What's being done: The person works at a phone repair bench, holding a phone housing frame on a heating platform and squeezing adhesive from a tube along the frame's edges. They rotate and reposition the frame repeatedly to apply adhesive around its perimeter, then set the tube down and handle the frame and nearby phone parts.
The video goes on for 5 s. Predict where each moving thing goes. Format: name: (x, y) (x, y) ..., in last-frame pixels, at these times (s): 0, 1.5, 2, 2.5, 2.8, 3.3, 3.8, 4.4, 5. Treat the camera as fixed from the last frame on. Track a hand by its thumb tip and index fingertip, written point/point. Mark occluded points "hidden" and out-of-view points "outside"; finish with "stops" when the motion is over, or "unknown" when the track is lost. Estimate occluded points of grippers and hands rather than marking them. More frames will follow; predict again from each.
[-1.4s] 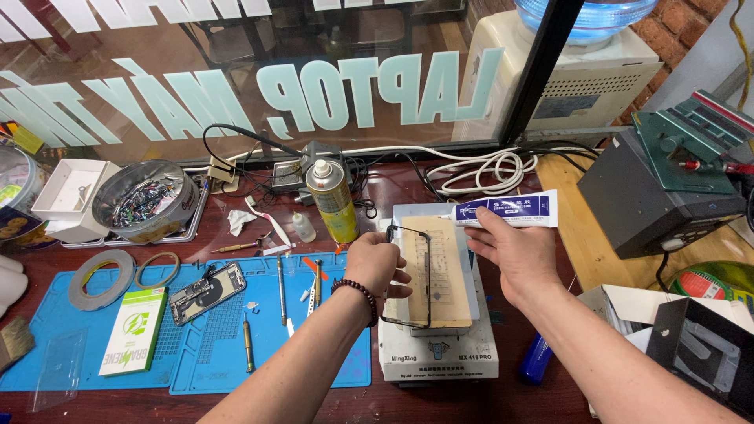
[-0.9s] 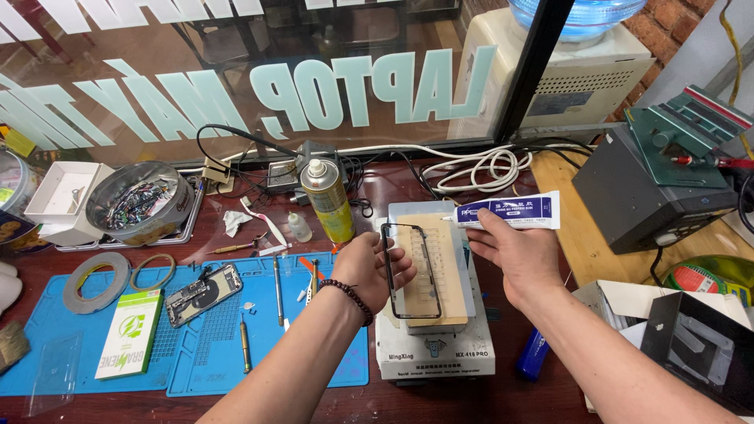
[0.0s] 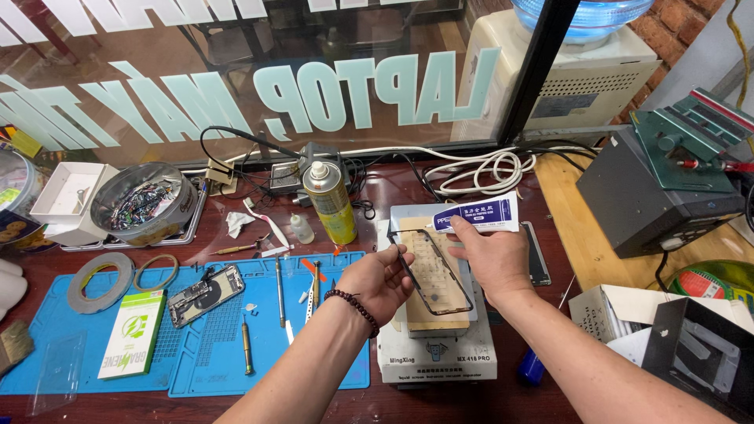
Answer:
blue and white adhesive tube: (476, 216) (476, 218) (477, 219) (472, 222) (471, 225) (475, 227) (479, 231) (507, 231) (505, 231)
left hand: (391, 248)/(403, 250) (396, 249)/(405, 251) (396, 251)/(405, 251) (399, 250)/(406, 250) (407, 243)/(413, 244) (408, 241)/(414, 244) (407, 244)/(412, 245) (400, 246)/(406, 247) (389, 262)/(395, 265)
right hand: (454, 221)/(452, 221) (455, 223)/(454, 222) (457, 224)/(456, 223) (454, 228)/(453, 231) (454, 228)/(454, 230) (457, 230)/(456, 233) (458, 233)/(459, 235) (481, 228)/(481, 223) (503, 221)/(486, 224)

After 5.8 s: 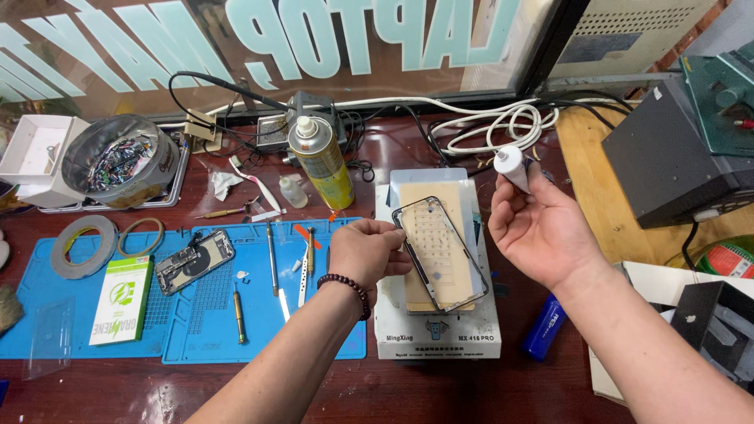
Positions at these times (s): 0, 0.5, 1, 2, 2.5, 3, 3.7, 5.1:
blue and white adhesive tube: (515, 170) (368, 231) (335, 222) (351, 292) (341, 330) stops
small flat blue piece: hidden hidden hidden hidden (514, 204) (471, 180) (475, 180) (494, 206)
left hand: (400, 229)/(398, 233) (368, 152)/(399, 171) (363, 212)/(357, 218) (371, 303)/(341, 286) (348, 272)/(330, 263) (424, 201)/(420, 184) (423, 203)/(423, 200) (384, 201)/(385, 204)
right hand: (539, 167)/(515, 175) (410, 208)/(391, 185) (475, 232)/(480, 208) (476, 228)/(486, 208) (507, 202)/(512, 199) (470, 190)/(474, 177) (470, 188)/(472, 185) (497, 212)/(496, 216)

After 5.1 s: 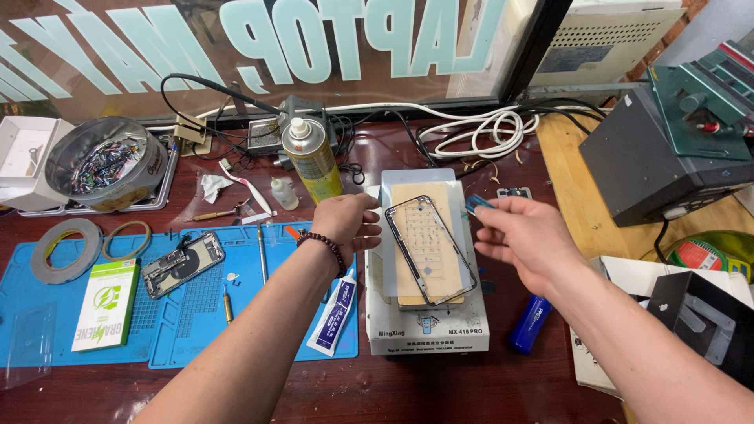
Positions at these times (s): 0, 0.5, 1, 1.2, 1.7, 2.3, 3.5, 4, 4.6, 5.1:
blue and white adhesive tube: (333, 314) (333, 314) (333, 314) (333, 314) (333, 314) (335, 319) (570, 209) (526, 253) (542, 276) (551, 247)
small flat blue piece: (478, 205) (485, 233) (480, 219) (476, 220) (501, 229) (481, 262) (497, 281) hidden hidden hidden
left hand: (375, 201)/(375, 204) (374, 211)/(370, 217) (377, 232)/(379, 235) (375, 234)/(380, 237) (323, 260)/(325, 259) (334, 283)/(324, 281) (388, 203)/(399, 217) (365, 206)/(377, 201) (396, 214)/(390, 209) (394, 219)/(385, 218)
right hand: (481, 210)/(481, 213) (490, 238)/(488, 241) (481, 225)/(480, 228) (480, 228)/(476, 229) (505, 232)/(497, 237) (487, 259)/(485, 252) (518, 182)/(505, 183) (517, 230)/(503, 231) (532, 251)/(516, 251) (537, 220)/(516, 223)

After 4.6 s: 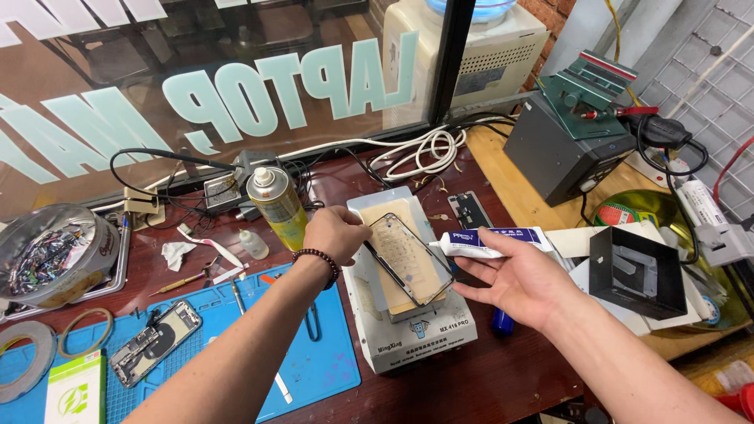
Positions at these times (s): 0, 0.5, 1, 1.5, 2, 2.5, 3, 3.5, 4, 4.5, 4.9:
black phone housing frame: (408, 259) (406, 260) (398, 250) (387, 240) stops
blue and white adhesive tube: (495, 240) (494, 215) (432, 196) (415, 189) (416, 190) (417, 193) (420, 195) (423, 198) (426, 200) (431, 203) (435, 203)
left hand: (367, 230)/(359, 228) (365, 235)/(357, 237) (356, 223)/(348, 225) (345, 213)/(341, 215) stops
right hand: (485, 231)/(472, 235) (481, 205)/(467, 212) (412, 207)/(413, 205) (399, 201)/(399, 201) (399, 200)/(398, 203) (401, 204)/(401, 205) (404, 204)/(404, 205) (407, 206)/(405, 206) (409, 208)/(407, 209) (414, 211)/(414, 209) (417, 212)/(418, 210)

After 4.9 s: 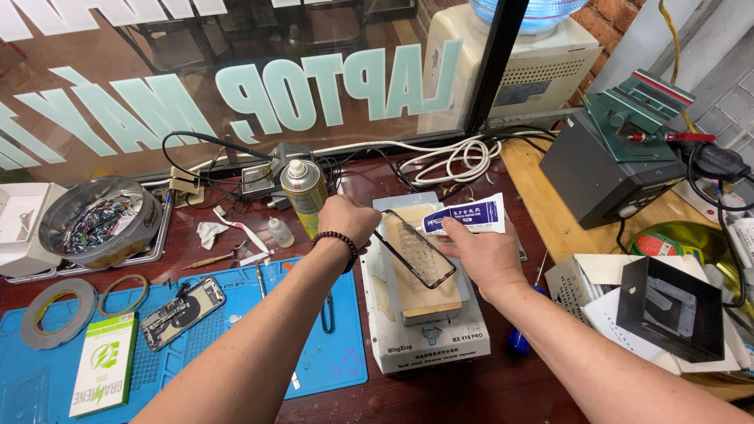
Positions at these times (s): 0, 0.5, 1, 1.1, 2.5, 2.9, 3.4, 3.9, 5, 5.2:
black phone housing frame: (412, 249) (413, 250) (402, 237) stops
blue and white adhesive tube: (464, 217) (469, 221) (466, 209) (456, 208) (455, 209) (459, 211) (462, 216) (467, 220) (476, 225) (478, 226)
left hand: (371, 216)/(367, 219) (370, 218)/(367, 222) (360, 205)/(357, 210) stops

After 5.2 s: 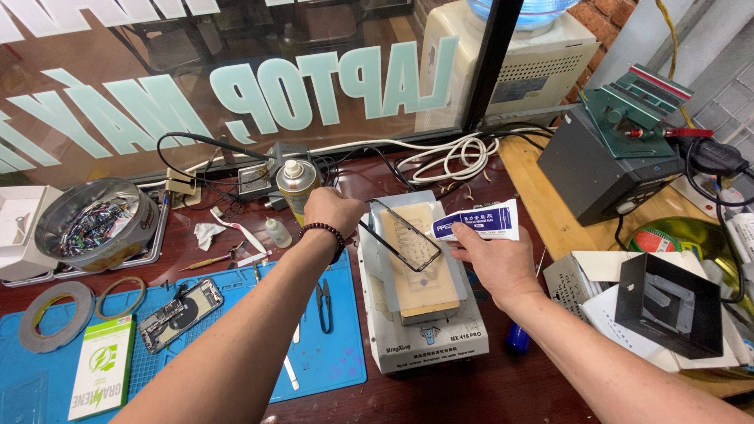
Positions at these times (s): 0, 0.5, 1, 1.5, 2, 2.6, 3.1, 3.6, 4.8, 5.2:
blue and white adhesive tube: (476, 223) (480, 225) (484, 226) (489, 231) (492, 234) (495, 235) (492, 236) (534, 231) (530, 223) (527, 224)
left hand: (357, 209)/(351, 213) (357, 208)/(352, 212) (356, 207)/(351, 212) (353, 207)/(352, 212) (353, 208)/(352, 213) (357, 206)/(352, 214) (354, 209)/(351, 211) (350, 231)/(349, 230) (353, 248)/(353, 247) (361, 252)/(344, 227)
right hand: (455, 227)/(453, 226) (460, 230)/(458, 228) (463, 233)/(463, 229) (469, 236)/(470, 229) (473, 238)/(473, 232) (474, 240)/(473, 241) (474, 244)/(474, 250) (509, 234)/(509, 227) (506, 229)/(503, 224) (504, 228)/(501, 222)

